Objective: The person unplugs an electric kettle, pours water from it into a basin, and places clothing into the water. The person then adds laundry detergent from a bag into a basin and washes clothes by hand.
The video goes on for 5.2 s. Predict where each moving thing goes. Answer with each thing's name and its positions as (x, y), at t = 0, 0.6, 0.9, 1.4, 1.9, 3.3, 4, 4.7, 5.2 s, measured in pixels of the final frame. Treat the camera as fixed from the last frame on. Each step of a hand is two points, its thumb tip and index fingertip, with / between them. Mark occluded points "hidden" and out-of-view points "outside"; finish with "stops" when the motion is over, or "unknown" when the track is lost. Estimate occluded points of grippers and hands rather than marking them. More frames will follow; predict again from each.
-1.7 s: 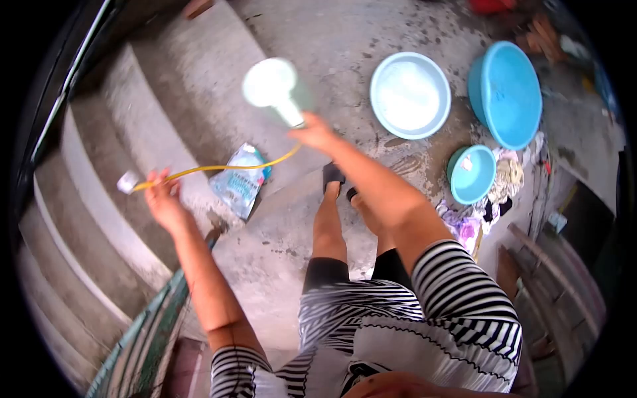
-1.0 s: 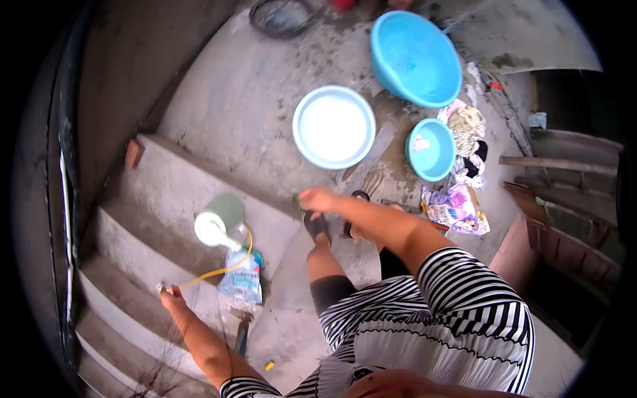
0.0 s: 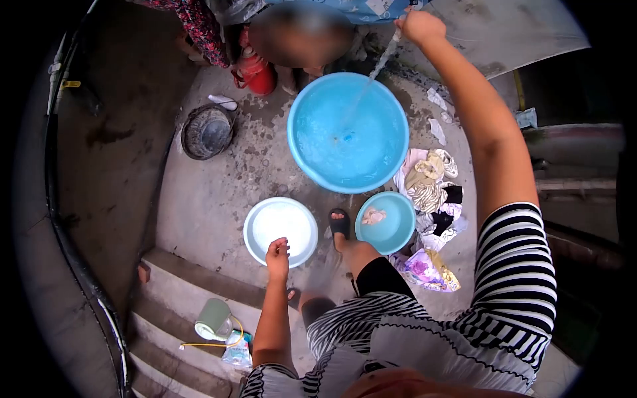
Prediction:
white T-shirt with cartoon print: (438, 236) (438, 236) (438, 236) (438, 236) (438, 236) (462, 254) (420, 326) (357, 326) (370, 318)
small folding stool: (393, 304) (393, 304) (393, 304) (393, 308) (378, 306) hidden hidden hidden hidden
left hand: (284, 244)/(285, 240) (285, 264)/(286, 261) (281, 268)/(281, 265) (347, 245)/(348, 244) (382, 229)/(382, 228) (401, 248)/(401, 243) (406, 335)/(399, 325) (363, 344)/(370, 336) (358, 336)/(365, 328)
right hand: (398, 22)/(409, 14) (420, 154)/(421, 151) (425, 286)/(426, 282) (408, 307)/(408, 300) (386, 308)/(382, 305) (483, 263)/(484, 256) (463, 350)/(457, 354) (414, 338)/(417, 336) (425, 311)/(420, 302)

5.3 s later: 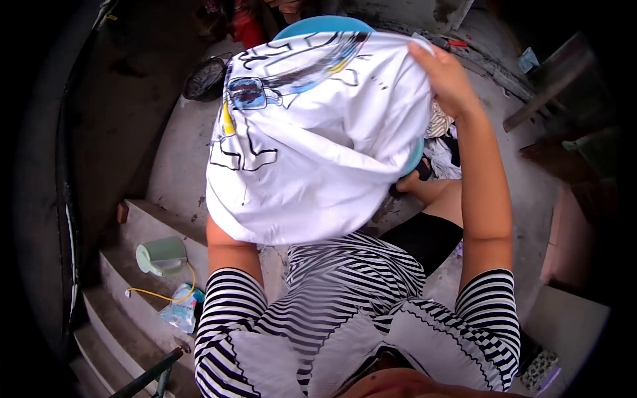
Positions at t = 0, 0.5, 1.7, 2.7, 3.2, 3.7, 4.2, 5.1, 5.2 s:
white T-shirt with cartoon print: (314, 134) (348, 104) (184, 111) (193, 121) (183, 128) (258, 153) (253, 160) (247, 153) (247, 153)
white trousers with elastic waistband: (396, 99) (396, 99) (396, 99) (396, 99) (396, 99) (396, 99) (396, 99) (414, 118) (411, 130)
bunch of striped, beige and yellow clothes: (438, 119) (438, 119) (438, 119) (438, 119) (438, 119) (438, 119) (427, 103) (484, 122) (485, 117)
left hand: (258, 118)/(275, 105) (237, 103)/(252, 85) (181, 181)/(178, 172) (113, 120)/(118, 121) (133, 124)/(141, 120) (235, 155)/(228, 157) (267, 169)/(260, 162) (403, 97)/(399, 95) (405, 105)/(399, 100)
right hand: (412, 45)/(401, 49) (497, 3)/outside (135, 6)/(135, 21) (202, 43)/(197, 41) (179, 80)/(172, 86) (293, 118)/(288, 114) (421, 117)/(423, 109) (490, 114)/(492, 114) (491, 108)/(491, 109)

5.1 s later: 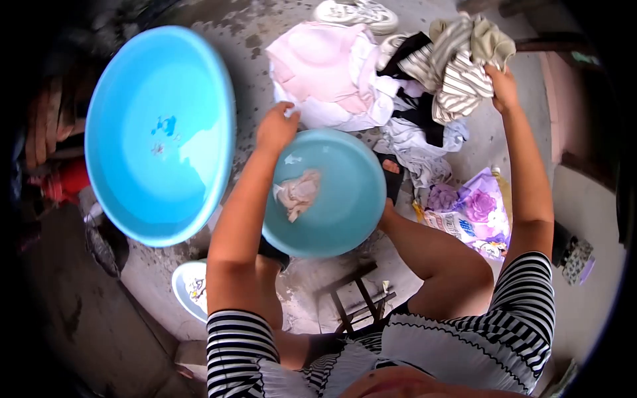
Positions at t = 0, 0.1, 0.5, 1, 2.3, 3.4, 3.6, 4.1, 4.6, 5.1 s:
white trousers with elastic waistband: (333, 109) (339, 113) (351, 112) (347, 107) (348, 104) (521, 366) (475, 395) outside outside outside
bunch of striped, beige and yellow clothes: (463, 65) (467, 60) (323, 42) (303, 52) stops
small lilac garment: (435, 80) (435, 80) (435, 80) (435, 80) (462, 114) (471, 156) (473, 164) stops
left hand: (297, 117)/(288, 109) (307, 103)/(292, 95) (292, 88)/(288, 90) (274, 121)/(266, 119) (299, 87)/(293, 78) (495, 391)/(508, 357) outside/(475, 386) outside outside outside
right hand: (483, 63)/(481, 54) (484, 53)/(480, 47) (382, 37)/(379, 37) (419, 139)/(416, 131) (455, 133)/(452, 120) outside outside outside outside outside

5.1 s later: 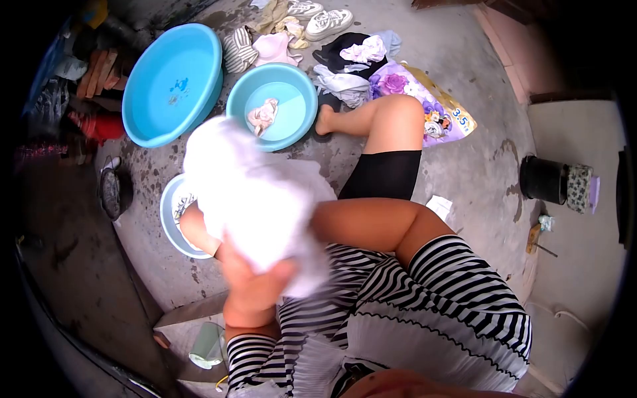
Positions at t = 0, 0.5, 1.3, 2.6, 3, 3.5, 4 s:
white trousers with elastic waistband: (261, 199) (322, 168) (263, 175) (214, 175) (211, 142) (181, 191) (209, 229)
left hand: (298, 258)/(257, 195) (408, 240)/(398, 178) (359, 213)/(355, 199) (149, 192)/(148, 187) (200, 178)/(207, 161) (107, 276)/(103, 255) (300, 269)/(276, 222)
right hand: (226, 197)/(215, 196) (255, 151)/(244, 153) (231, 164)/(223, 169) (227, 107)/(204, 117) (214, 76)/(177, 90) (380, 21)/(365, 23) unknown

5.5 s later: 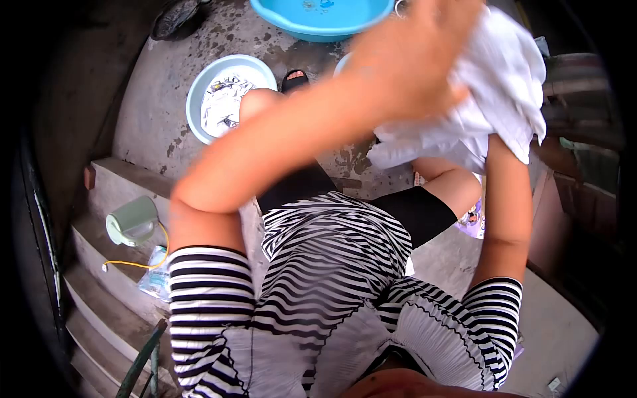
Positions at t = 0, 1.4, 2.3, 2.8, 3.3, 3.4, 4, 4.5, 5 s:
white trousers with elastic waistband: (478, 95) hidden (224, 86) (230, 97) (234, 92) (233, 91) (226, 97) (222, 97) (230, 100)

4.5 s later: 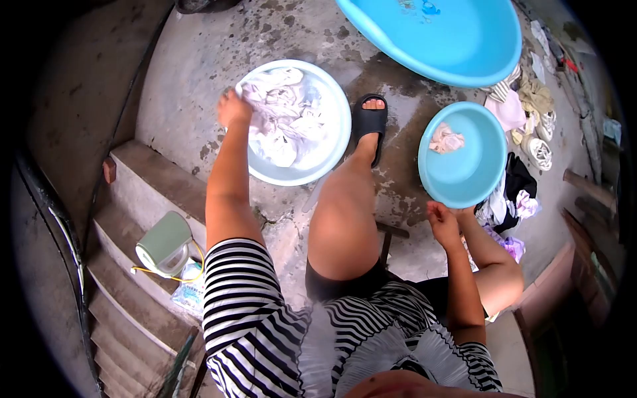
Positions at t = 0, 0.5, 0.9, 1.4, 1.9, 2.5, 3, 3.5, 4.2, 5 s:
white trousers with elastic waistband: (274, 111) (283, 111) (273, 107) (276, 97) (281, 104) (288, 108) (285, 98) (285, 98) (285, 98) hidden
purple floral detergent bag: (509, 248) (509, 248) (509, 248) (509, 248) (509, 248) (509, 248) (509, 248) (509, 248) (496, 276) (541, 307)
left hand: (248, 100)/(239, 92) (293, 116)/(279, 107) (278, 135)/(248, 126) (252, 100)/(244, 91) (293, 111)/(281, 101) (290, 122)/(287, 108) (260, 140)/(251, 128) (243, 155)/(233, 142) (351, 62)/(345, 48) (543, 218)/(535, 200)
right hand: (430, 213)/(429, 204) (421, 211)/(420, 203) (418, 209)/(416, 201) (421, 215)/(419, 208) (418, 217)/(418, 209) (445, 219)/(440, 213) unknown

